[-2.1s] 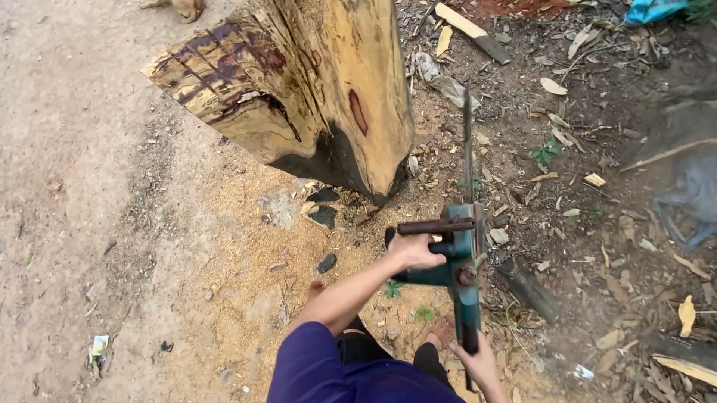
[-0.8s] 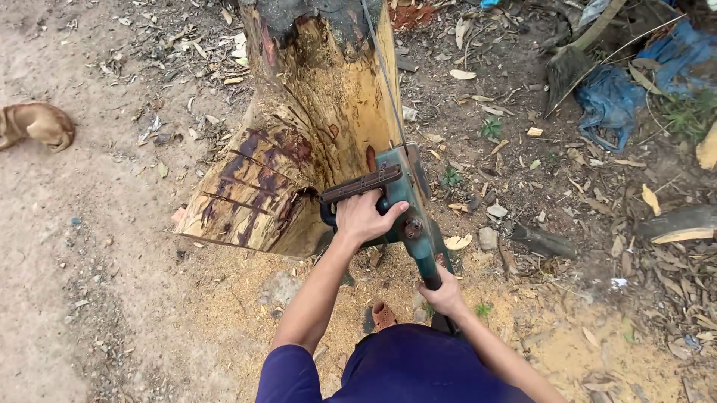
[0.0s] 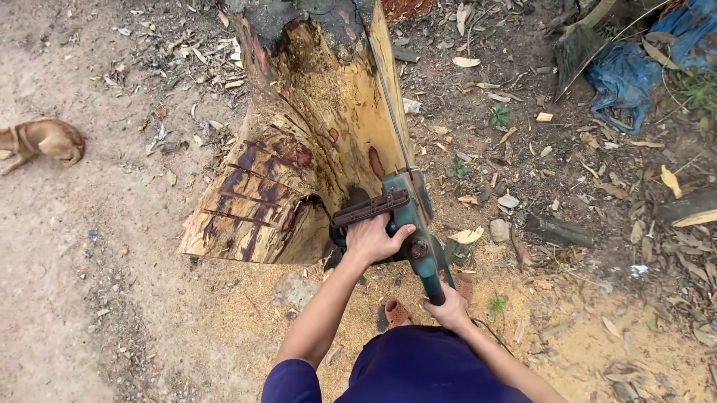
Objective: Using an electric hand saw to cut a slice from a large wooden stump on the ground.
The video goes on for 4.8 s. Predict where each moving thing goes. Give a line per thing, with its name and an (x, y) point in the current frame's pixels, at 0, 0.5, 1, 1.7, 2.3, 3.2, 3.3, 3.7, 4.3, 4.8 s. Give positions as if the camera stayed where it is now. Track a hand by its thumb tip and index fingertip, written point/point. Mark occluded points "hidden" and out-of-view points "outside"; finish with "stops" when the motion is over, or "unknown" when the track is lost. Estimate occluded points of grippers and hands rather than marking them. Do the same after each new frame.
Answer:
teal electric chainsaw: (410, 224) (405, 210) (408, 218) (412, 226) (400, 187) (418, 221) (419, 218) (408, 208) (398, 170) (405, 187)
left hand: (413, 225)/(392, 225) (404, 209)/(383, 212) (409, 219)/(387, 224) (415, 226)/(391, 230) (397, 176)/(373, 186) unknown
right hand: (418, 301)/(427, 294) (416, 288)/(423, 284) (422, 296)/(427, 292) (439, 294)/(435, 302) (432, 251)/(422, 267) (441, 276)/(437, 292) (443, 278)/(439, 293) (434, 265)/(428, 283) (425, 231)/(419, 252) (431, 246)/(424, 265)

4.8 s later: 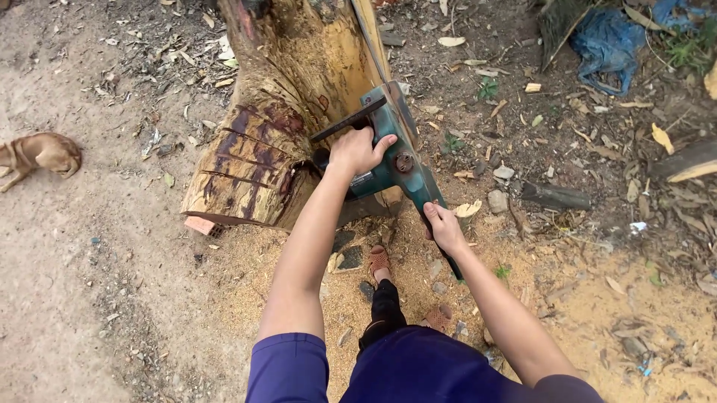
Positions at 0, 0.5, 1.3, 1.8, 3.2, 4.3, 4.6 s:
teal electric chainsaw: (397, 146) (400, 159) (403, 174) (407, 187) (396, 152) (398, 143) (403, 152)
left hand: (394, 135)/(372, 147) (399, 150)/(376, 159) (404, 167)/(381, 175) (410, 183)/(386, 190) (396, 144)/(373, 150) (396, 133)/(375, 138) (400, 143)/(380, 147)
right hand: (426, 203)/(422, 223) (427, 213)/(426, 234) (429, 227)/(430, 243) (433, 237)/(434, 253) (425, 206)/(426, 229) (430, 196)/(424, 217) (432, 204)/(426, 224)

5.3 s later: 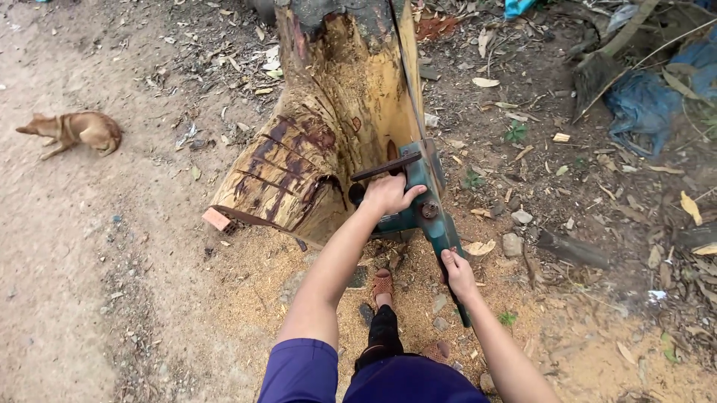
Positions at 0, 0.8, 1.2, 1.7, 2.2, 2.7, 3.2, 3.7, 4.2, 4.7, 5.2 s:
teal electric chainsaw: (425, 196) (424, 212) (428, 220) (429, 228) (430, 234) (422, 194) (410, 138) (417, 162) (424, 181) (425, 193) (425, 205)
left hand: (425, 187)/(403, 186) (428, 206)/(404, 206) (430, 214)/(406, 216) (432, 221)/(408, 224) (432, 227)/(409, 229) (425, 187)/(401, 189) (410, 126)/(385, 135) (418, 150)/(397, 156) (423, 170)/(403, 175) (424, 183)/(404, 187) (425, 195)/(405, 198)
right hand: (443, 249)/(439, 267) (443, 267)/(441, 283) (445, 274)/(442, 290) (446, 282)/(444, 298) (445, 288)/(444, 305) (438, 252)/(436, 271) (433, 201)/(427, 225) (441, 218)/(432, 240) (446, 235)/(437, 256) (446, 245)/(438, 266) (447, 258)/(441, 277)

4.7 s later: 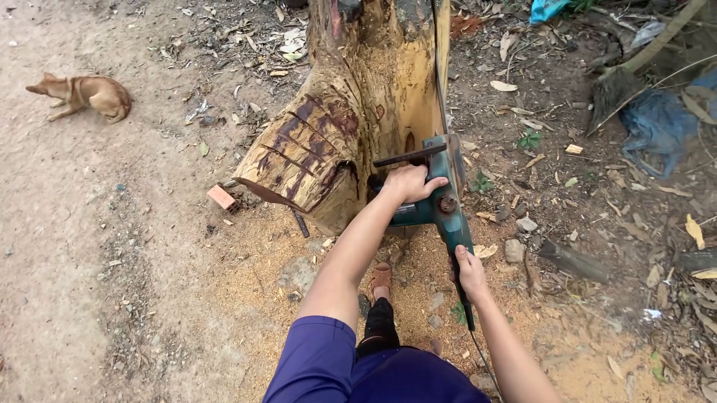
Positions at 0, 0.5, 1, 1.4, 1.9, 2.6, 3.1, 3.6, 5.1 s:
teal electric chainsaw: (444, 188) (442, 201) (440, 213) (436, 225) (439, 231) (442, 210) (444, 142) stops
left hand: (446, 178)/(423, 180) (446, 190)/(423, 192) (445, 205)/(422, 207) (442, 216)/(419, 216) (445, 223)/(422, 224) (446, 199)/(423, 199) (445, 131)/(423, 129) (443, 122)/(423, 120) (443, 127)/(425, 126)
right hand: (459, 242)/(448, 263) (458, 255)/(449, 274) (455, 268)/(448, 286) (449, 277)/(444, 292) (452, 285)/(447, 301) (458, 264)/(450, 284) (467, 203)/(450, 228) (466, 193)/(450, 219) (465, 198)/(450, 221)

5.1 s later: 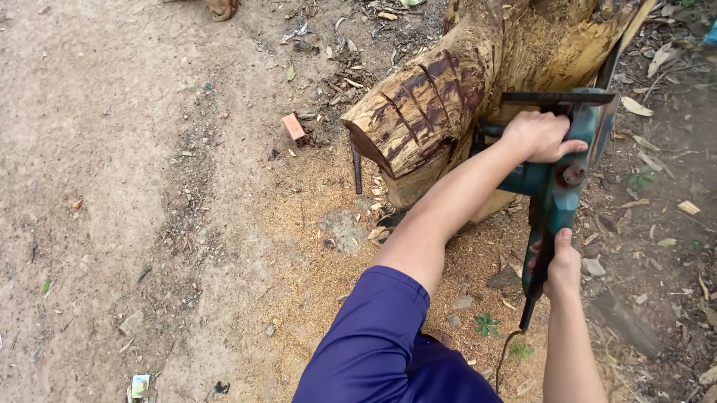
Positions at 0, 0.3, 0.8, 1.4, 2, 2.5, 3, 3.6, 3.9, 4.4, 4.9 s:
teal electric chainsaw: (574, 157) (575, 152) (560, 182) (545, 207) (523, 231) (544, 200) (564, 155) (545, 199) (539, 209) (532, 222) (525, 236)
left hand: (587, 143)/(558, 133) (589, 135)/(561, 127) (570, 171)/(541, 159) (556, 200)/(528, 187) (533, 228)/(505, 211) (555, 193)/(525, 179) (573, 149)/(538, 139) (556, 190)/(526, 178) (551, 203)/(521, 191) (545, 217)/(515, 203) (538, 231)/(509, 218)
right hand: (569, 228)/(536, 244) (570, 222)/(537, 240) (551, 249)/(523, 265) (536, 270)/(512, 286) (508, 290)/(495, 307) (527, 265)/(512, 283) (546, 229)/(523, 245) (534, 262)/(512, 277) (529, 274)/(509, 290) (521, 284)/(503, 300) (514, 296)/(498, 310)

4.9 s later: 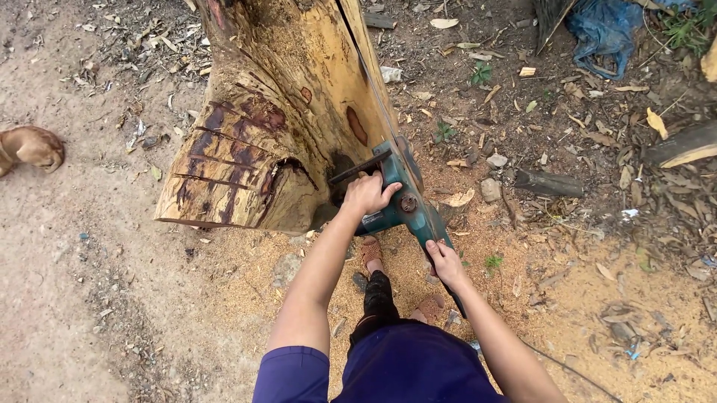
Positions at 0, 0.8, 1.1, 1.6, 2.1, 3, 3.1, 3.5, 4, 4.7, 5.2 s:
teal electric chainsaw: (401, 190) (402, 196) (396, 179) (373, 128) (384, 148) (397, 181) (398, 183) (401, 191) (403, 197) stops
left hand: (399, 183)/(379, 185) (401, 191)/(381, 192) (395, 172)/(374, 173) (370, 115)/(349, 122) (379, 138)/(359, 144) (395, 173)/(375, 175) (395, 175)/(376, 177) (398, 184)/(379, 185) (401, 189)/(382, 191) stops
right hand: (429, 240)/(428, 258) (427, 247)/(428, 264) (421, 233)/(422, 253) (405, 181)/(404, 208) (413, 201)/(411, 224) (427, 231)/(424, 249) (429, 233)/(425, 252) (431, 239)/(429, 260) (432, 244)/(431, 265) stops

